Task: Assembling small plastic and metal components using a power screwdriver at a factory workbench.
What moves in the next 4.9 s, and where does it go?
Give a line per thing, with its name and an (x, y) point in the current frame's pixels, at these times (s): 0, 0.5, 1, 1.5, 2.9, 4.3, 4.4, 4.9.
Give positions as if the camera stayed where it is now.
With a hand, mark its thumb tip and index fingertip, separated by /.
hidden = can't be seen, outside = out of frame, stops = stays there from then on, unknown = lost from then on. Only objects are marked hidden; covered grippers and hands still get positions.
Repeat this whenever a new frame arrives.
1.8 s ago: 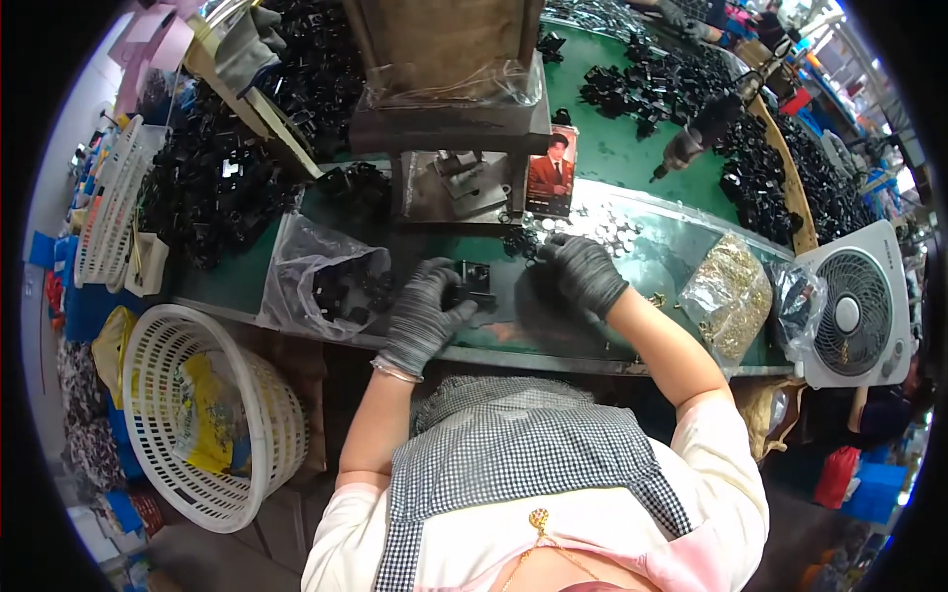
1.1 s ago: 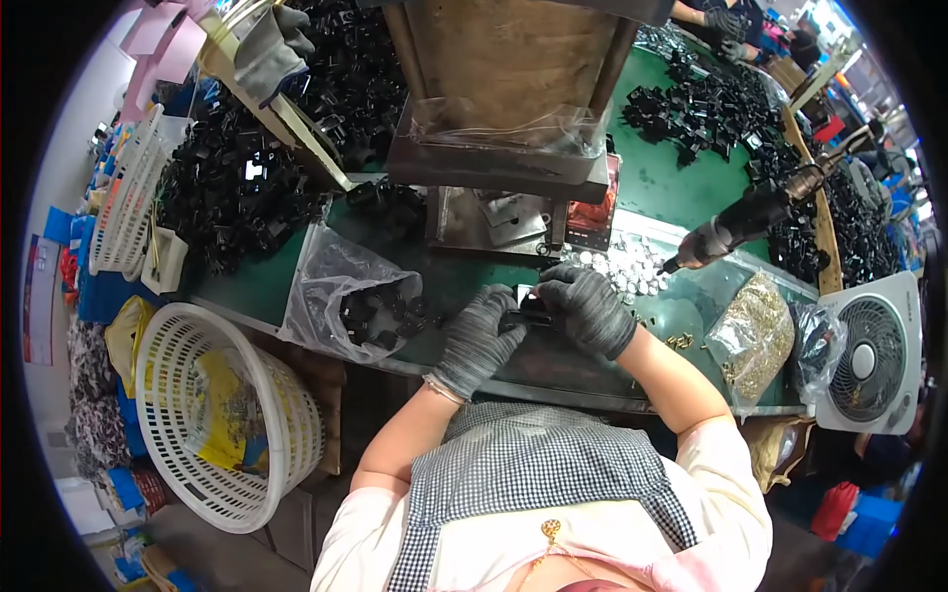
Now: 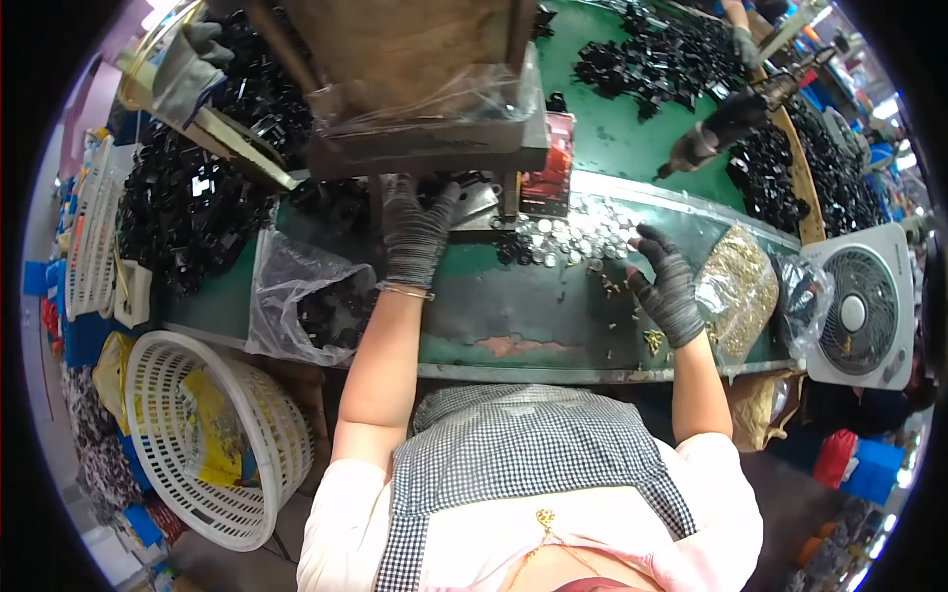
black power screwdriver: (726, 127) (726, 127) (726, 127) (726, 127) (674, 204) (745, 119) stops
black plastic hinge part: (432, 189) (575, 307) (550, 311) (568, 308) (594, 300) hidden hidden hidden
left hand: (445, 186)/(428, 177) (569, 328)/(572, 304) (428, 284)/(426, 273) (566, 311)/(571, 293) (595, 295)/(601, 279) (491, 326)/(482, 302) (491, 323)/(481, 300) (487, 310)/(477, 291)
right hand: (634, 270)/(634, 237) (616, 293)/(617, 284) (593, 294)/(594, 283) (582, 315)/(583, 302) (641, 238)/(635, 213) (527, 271)/(529, 264) (524, 272)/(533, 268) (508, 290)/(504, 281)

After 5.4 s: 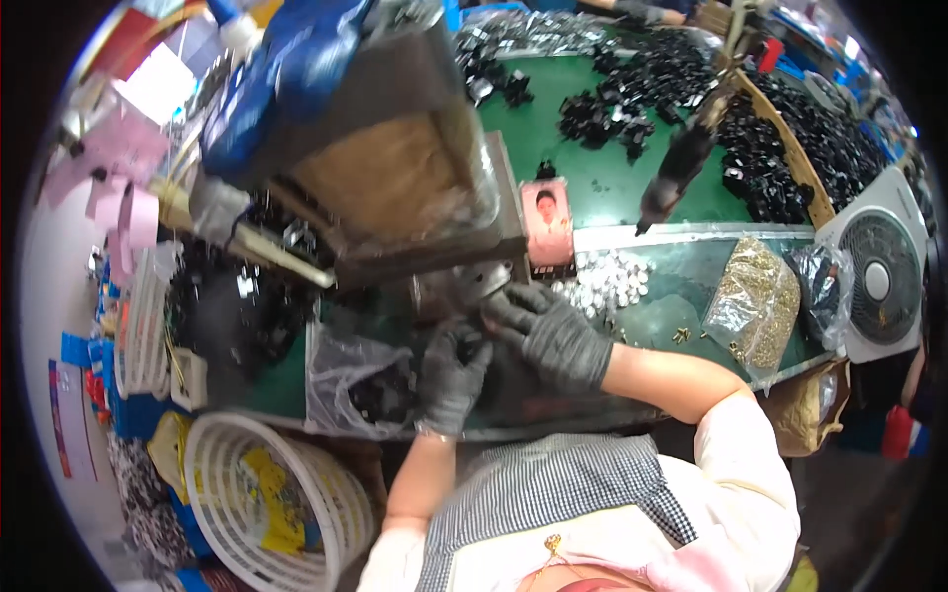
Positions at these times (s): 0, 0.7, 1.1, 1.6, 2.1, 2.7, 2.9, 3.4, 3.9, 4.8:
black power screwdriver: (681, 163) (681, 163) (681, 163) (681, 163) (681, 163) (681, 163) (681, 163) (693, 204) (665, 248) (669, 250)
black plastic hinge part: (471, 340) (452, 282) (441, 268) (564, 366) (568, 361) (571, 364) (565, 364) (582, 368) stops
left hand: (489, 343)/(472, 324) (467, 276)/(447, 268) (458, 275)/(444, 270) (540, 369)/(542, 347) (554, 366)/(545, 347) (571, 368)/(567, 349) (568, 367)/(566, 348) (579, 366)/(573, 349) (580, 379)/(582, 357) (579, 379)/(581, 356)
right hand: (519, 346)/(491, 320) (574, 329)/(552, 273) (678, 302)/(676, 280) (646, 339)/(646, 332) (597, 350)/(590, 340) (587, 359)/(562, 342) (584, 366)/(562, 349) (651, 221)/(666, 177) (630, 277)/(619, 234) (633, 279)/(618, 240)

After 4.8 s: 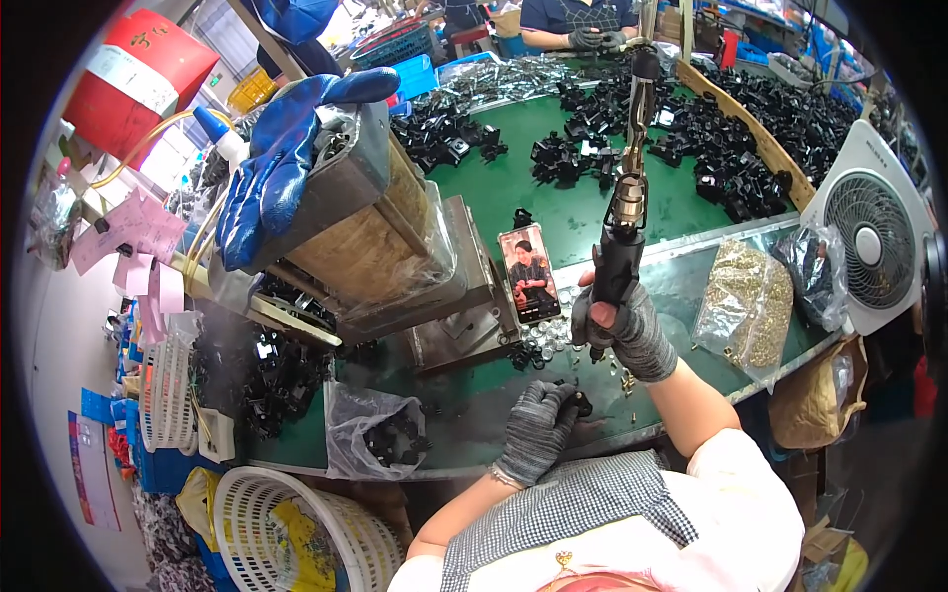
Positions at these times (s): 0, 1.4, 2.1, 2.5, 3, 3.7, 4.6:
black power screwdriver: (615, 274) (639, 268) (621, 286) (619, 299) (597, 299) (593, 257) (593, 257)
black plastic hinge part: (575, 401) (577, 404) (595, 387) (593, 389) (596, 388) hidden hidden
left hand: (573, 407)/(572, 386) (574, 411)/(572, 392) (590, 386)/(596, 367) (585, 390)/(594, 367) (588, 387)/(592, 368) (361, 340)/(345, 340) (525, 416)/(512, 399)
right hand: (591, 307)/(583, 274) (611, 305)/(603, 284) (599, 323)/(585, 303) (598, 324)/(589, 301) (574, 332)/(581, 297) (623, 305)/(606, 286) (532, 381)/(532, 373)

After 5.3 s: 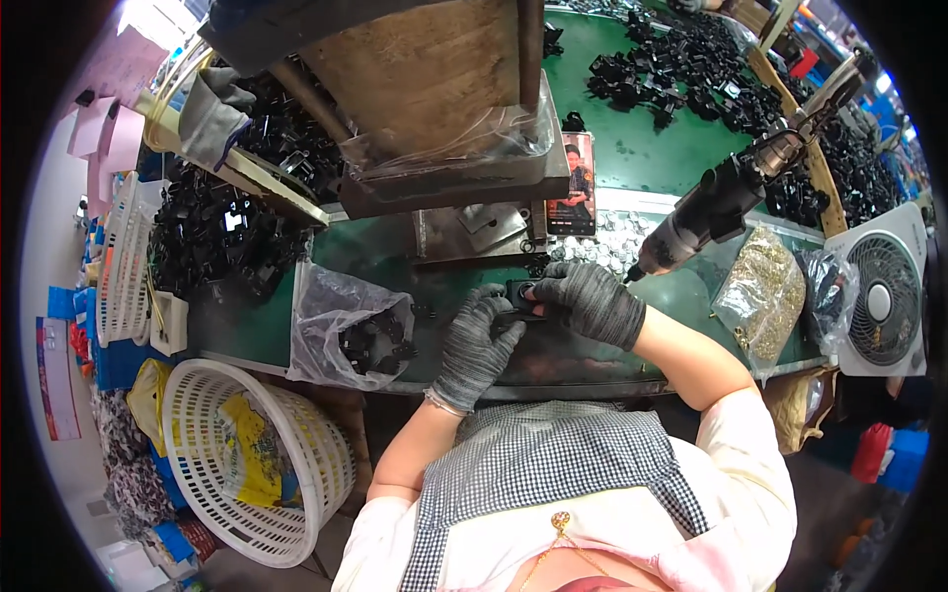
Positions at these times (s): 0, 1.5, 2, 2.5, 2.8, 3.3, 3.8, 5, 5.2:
black power screwdriver: (707, 210) (707, 210) (707, 210) (707, 210) (707, 210) (707, 210) (690, 217) (669, 249) (656, 247)
black plastic hinge part: (521, 297) hidden (576, 326) (576, 326) (584, 324) (596, 328) (599, 335) (612, 336) (609, 339)
left hand: (517, 325)/(507, 303) (566, 312)/(574, 301) (426, 306)/(410, 306) (470, 294)/(451, 287) (579, 329)/(578, 311) (587, 329)/(586, 309) (590, 335)/(596, 320) (598, 332)/(604, 318) (590, 333)/(601, 316)
right hand: (547, 305)/(535, 295) (629, 325)/(630, 303) (638, 303)/(630, 293) (631, 293)/(627, 285) (591, 320)/(585, 308) (651, 288)/(666, 255) (644, 247)/(636, 194) (625, 275)/(620, 237) (616, 277)/(609, 246)

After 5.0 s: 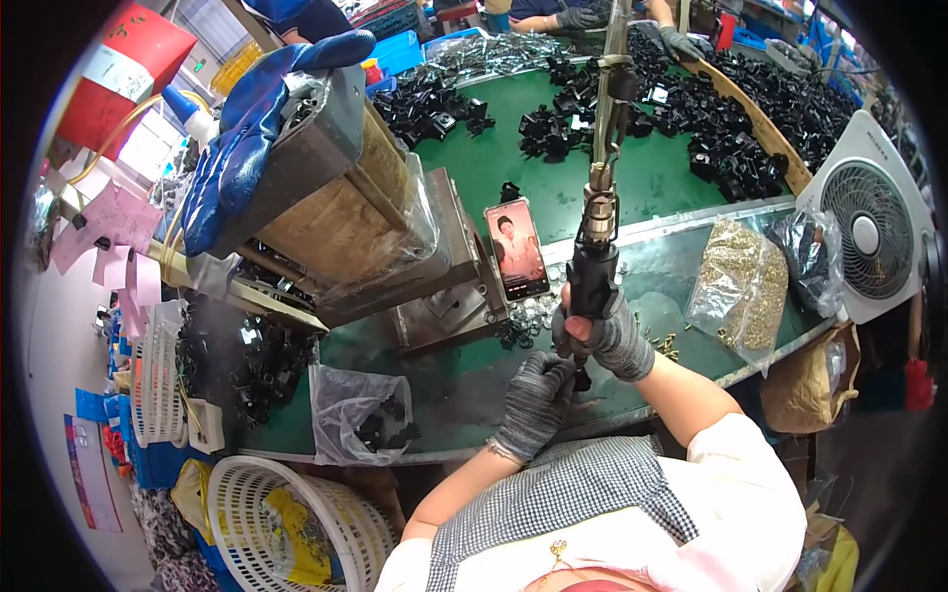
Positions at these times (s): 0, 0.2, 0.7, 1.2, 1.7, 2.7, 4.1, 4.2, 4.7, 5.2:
black power screwdriver: (590, 289) (578, 290) (574, 288) (604, 276) (604, 272) (603, 277) stops
black plastic hinge part: (575, 379) (573, 382) (574, 383) (598, 377) (598, 377) (597, 371) (591, 372) stops
left hand: (571, 377)/(573, 363) (566, 380)/(571, 362) (573, 375)/(575, 356) (589, 357)/(587, 342) (611, 282)/(574, 303) (597, 356)/(591, 340) (586, 365)/(588, 337) (592, 366)/(595, 338) (592, 366)/(593, 343) (591, 369)/(591, 347)
right hand: (561, 323)/(559, 288) (554, 327)/(552, 299) (555, 321)/(552, 300) (575, 301)/(577, 269) (575, 290)/(574, 258) (570, 306)/(575, 270) (566, 306)/(575, 272) (562, 311)/(572, 275) (564, 303)/(576, 277) (564, 310)/(574, 285)

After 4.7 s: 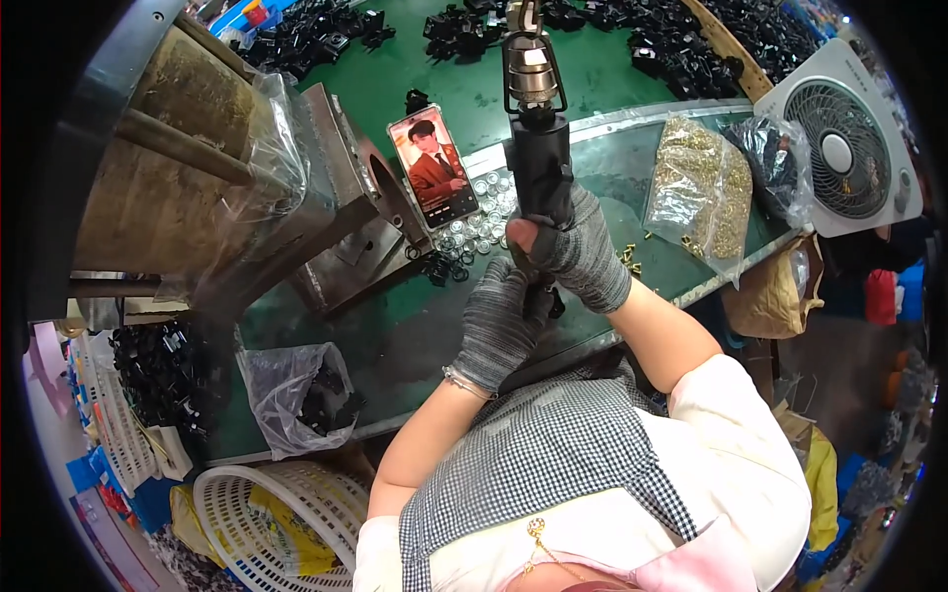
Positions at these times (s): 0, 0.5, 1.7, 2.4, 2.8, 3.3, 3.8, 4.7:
black power screwdriver: (542, 181) (539, 185) (554, 196) (585, 190) (615, 172) (569, 45) stops
black plastic hinge part: (550, 303) (547, 307) (549, 309) (553, 308) (531, 309) hidden hidden hidden
black plastic hinge part: hidden hidden hidden hidden hidden (222, 340) (222, 344) (428, 301)
left hand: (544, 292)/(540, 266) (542, 296)/(539, 270) (546, 294)/(538, 277) (550, 298)/(542, 279) (502, 293)/(485, 267) (233, 341)/(211, 344) (245, 349)/(226, 347) (440, 324)/(415, 304)
right hand: (500, 227)/(510, 191) (502, 237)/(510, 202) (512, 243)/(525, 210) (539, 248)/(539, 213) (553, 277)/(530, 227) (596, 188)/(595, 172) (506, 254)/(496, 238) (442, 293)/(408, 279)

